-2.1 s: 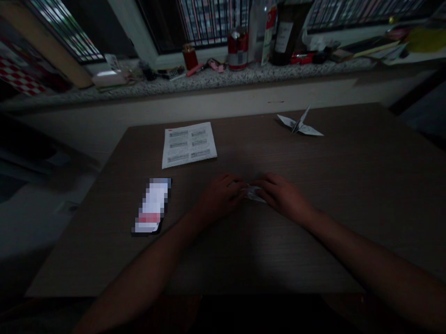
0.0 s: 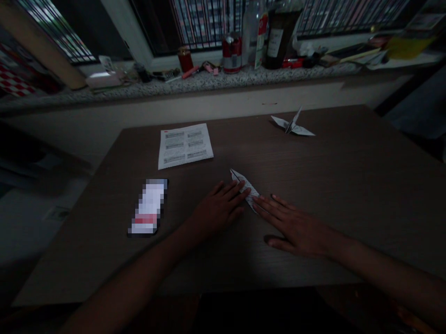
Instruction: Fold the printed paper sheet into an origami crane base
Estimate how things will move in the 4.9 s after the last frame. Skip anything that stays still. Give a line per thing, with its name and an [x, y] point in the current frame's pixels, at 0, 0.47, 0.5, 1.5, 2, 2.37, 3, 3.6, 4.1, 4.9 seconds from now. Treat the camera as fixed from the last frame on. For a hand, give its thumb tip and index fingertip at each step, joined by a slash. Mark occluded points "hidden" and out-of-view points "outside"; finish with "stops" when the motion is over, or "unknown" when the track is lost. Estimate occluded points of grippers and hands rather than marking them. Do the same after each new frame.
left hand: [243, 210]/[250, 192] [242, 209]/[251, 192] [243, 209]/[251, 192] [247, 213]/[254, 198] [247, 213]/[254, 198] [245, 211]/[252, 193] [247, 226]/[260, 206] [251, 241]/[263, 217] [252, 240]/[266, 221] [251, 227]/[259, 209]
right hand: [268, 243]/[253, 209] [282, 249]/[263, 220] [282, 243]/[262, 217] [256, 192]/[241, 178] [251, 184]/[238, 172] [248, 177]/[239, 165] [246, 182]/[238, 164] [246, 185]/[239, 165] [248, 187]/[239, 165] [261, 194]/[250, 189]

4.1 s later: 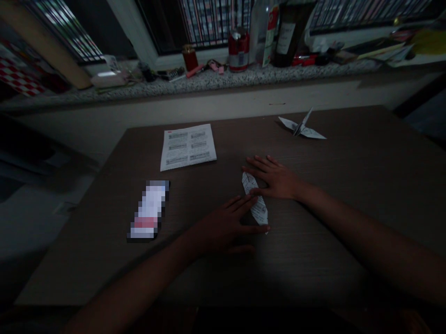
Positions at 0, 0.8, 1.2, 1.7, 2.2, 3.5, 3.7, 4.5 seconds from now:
left hand: [255, 251]/[271, 230] [255, 236]/[264, 217] [246, 210]/[253, 197] [243, 207]/[252, 196] [246, 206]/[252, 198] [245, 200]/[247, 196] [245, 199]/[246, 196] [244, 195]/[245, 192]
right hand: [252, 192]/[243, 168] [266, 200]/[254, 194] [268, 204]/[256, 201] [265, 203]/[254, 200] [264, 201]/[254, 197] [259, 199]/[254, 197] [258, 198]/[256, 198] [259, 197]/[252, 192]

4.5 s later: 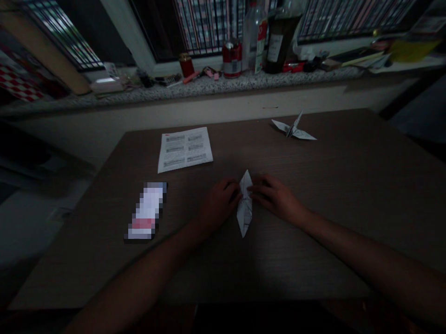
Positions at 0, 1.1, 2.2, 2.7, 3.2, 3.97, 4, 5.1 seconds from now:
folded printed paper crane base: [245, 202] [243, 192] [246, 193] [247, 191] [243, 193] [245, 192] [245, 192] [249, 194]
left hand: [240, 194]/[241, 192] [239, 205]/[244, 192] [242, 212]/[248, 197] [243, 213]/[249, 197] [244, 214]/[250, 196] [244, 212]/[249, 196] [244, 212]/[249, 196] [240, 199]/[243, 195]
right hand: [254, 196]/[247, 191] [253, 205]/[243, 187] [250, 208]/[245, 181] [256, 203]/[251, 176] [251, 213]/[244, 183] [255, 206]/[244, 184] [255, 204]/[244, 185] [258, 197]/[250, 191]

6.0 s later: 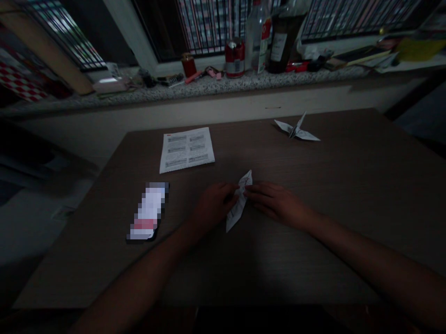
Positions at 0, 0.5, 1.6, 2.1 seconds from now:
folded printed paper crane base: [240, 199] [245, 203] [247, 201] [246, 190]
left hand: [237, 197]/[240, 190] [236, 201]/[240, 195] [239, 204]/[243, 200] [241, 202]/[243, 199]

